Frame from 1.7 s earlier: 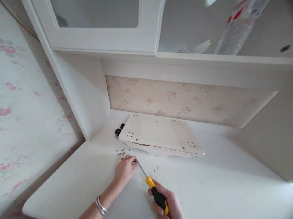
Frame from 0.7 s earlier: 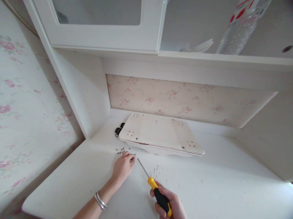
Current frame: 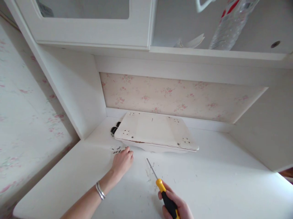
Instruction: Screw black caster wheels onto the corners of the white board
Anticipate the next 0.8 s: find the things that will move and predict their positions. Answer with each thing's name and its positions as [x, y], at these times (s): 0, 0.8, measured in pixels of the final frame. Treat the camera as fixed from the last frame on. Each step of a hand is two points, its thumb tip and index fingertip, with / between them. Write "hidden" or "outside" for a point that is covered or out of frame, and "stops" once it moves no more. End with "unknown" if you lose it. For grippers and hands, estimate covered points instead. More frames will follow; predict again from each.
yellow and black screwdriver: [161, 186] [210, 187]
left hand: [131, 154]/[132, 158] [113, 141]/[114, 141]
right hand: [167, 190]/[160, 183] [208, 181]/[210, 186]

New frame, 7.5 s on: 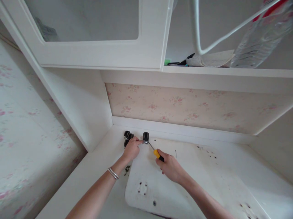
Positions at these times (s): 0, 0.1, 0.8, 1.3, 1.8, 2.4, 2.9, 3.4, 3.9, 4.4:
yellow and black screwdriver: [157, 154] [157, 154] [158, 156] [160, 157] [160, 155] [163, 155] [161, 156] [164, 152] [173, 162] [182, 180]
left hand: [136, 145]/[144, 142] [136, 145]/[144, 142] [141, 144]/[142, 143] [144, 144]/[142, 143] [144, 145]/[142, 144] [145, 144]/[143, 144] [144, 144]/[143, 143] [143, 144]/[142, 142] [117, 157]/[119, 156] [115, 168]/[119, 166]
right hand: [159, 159]/[155, 157] [159, 158]/[155, 156] [161, 162]/[157, 156] [163, 163]/[158, 160] [162, 161]/[158, 158] [165, 159]/[160, 155] [164, 161]/[160, 157] [165, 157]/[161, 153] [174, 166]/[171, 158] [188, 186]/[181, 175]

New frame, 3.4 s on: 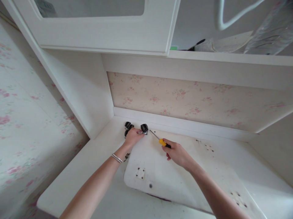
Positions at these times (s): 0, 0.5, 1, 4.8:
yellow and black screwdriver: [163, 142] [171, 151] [179, 167] hidden
left hand: [143, 134]/[142, 132] [117, 144]/[119, 143] [116, 154]/[119, 153] [136, 161]/[135, 163]
right hand: [164, 147]/[160, 143] [171, 155]/[169, 148] [183, 172]/[177, 163] unknown

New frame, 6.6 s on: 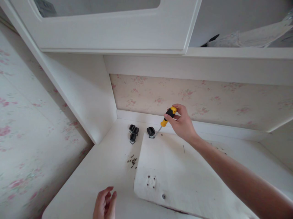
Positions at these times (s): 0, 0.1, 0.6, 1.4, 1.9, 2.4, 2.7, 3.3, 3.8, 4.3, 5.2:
yellow and black screwdriver: [165, 122] [163, 122] [162, 122] [158, 123] [158, 123] [156, 123] stops
right hand: [166, 115]/[173, 106] [165, 115]/[171, 107] [163, 116]/[169, 108] [161, 113]/[160, 108] [157, 112]/[155, 115] [154, 115]/[151, 113] [154, 118]/[156, 115] [155, 120]/[148, 114] [155, 118]/[156, 114] [158, 122]/[149, 115] [153, 120]/[155, 115]

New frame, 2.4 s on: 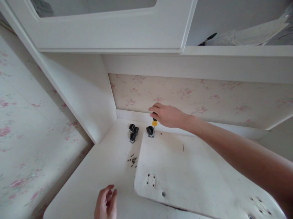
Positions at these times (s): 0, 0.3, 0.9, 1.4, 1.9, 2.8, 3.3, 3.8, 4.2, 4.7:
left hand: [117, 190]/[113, 188] [117, 191]/[114, 188] [117, 191]/[113, 188] [117, 191]/[114, 188] [117, 191]/[114, 188] [118, 192]/[114, 189] [117, 191]/[115, 189] [117, 192]/[114, 189] [119, 187]/[121, 184] [135, 182]/[138, 184]
right hand: [153, 114]/[150, 112] [153, 117]/[155, 114] [153, 119]/[147, 113] [153, 117]/[155, 113] [157, 121]/[148, 114] [152, 119]/[154, 114] [151, 119]/[154, 114] unknown

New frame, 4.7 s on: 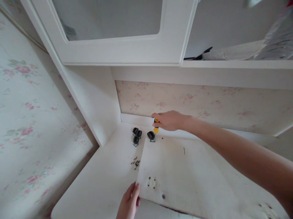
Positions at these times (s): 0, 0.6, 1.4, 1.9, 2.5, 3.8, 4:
yellow and black screwdriver: [156, 129] [158, 127] [157, 128] [158, 128] [158, 129] [161, 130] [169, 130]
small dark screw: hidden hidden hidden hidden hidden [137, 159] [132, 156]
left hand: [139, 183]/[141, 187] [142, 184]/[144, 186] [142, 183]/[145, 186] [141, 184]/[145, 191] [127, 170]/[130, 171] [138, 160]/[138, 163] [132, 159]/[132, 158]
right hand: [153, 124]/[154, 120] [154, 121]/[158, 117] [157, 124]/[157, 118] [153, 121]/[162, 117] [157, 123]/[158, 118] [159, 122]/[167, 121] [175, 126]/[180, 125]

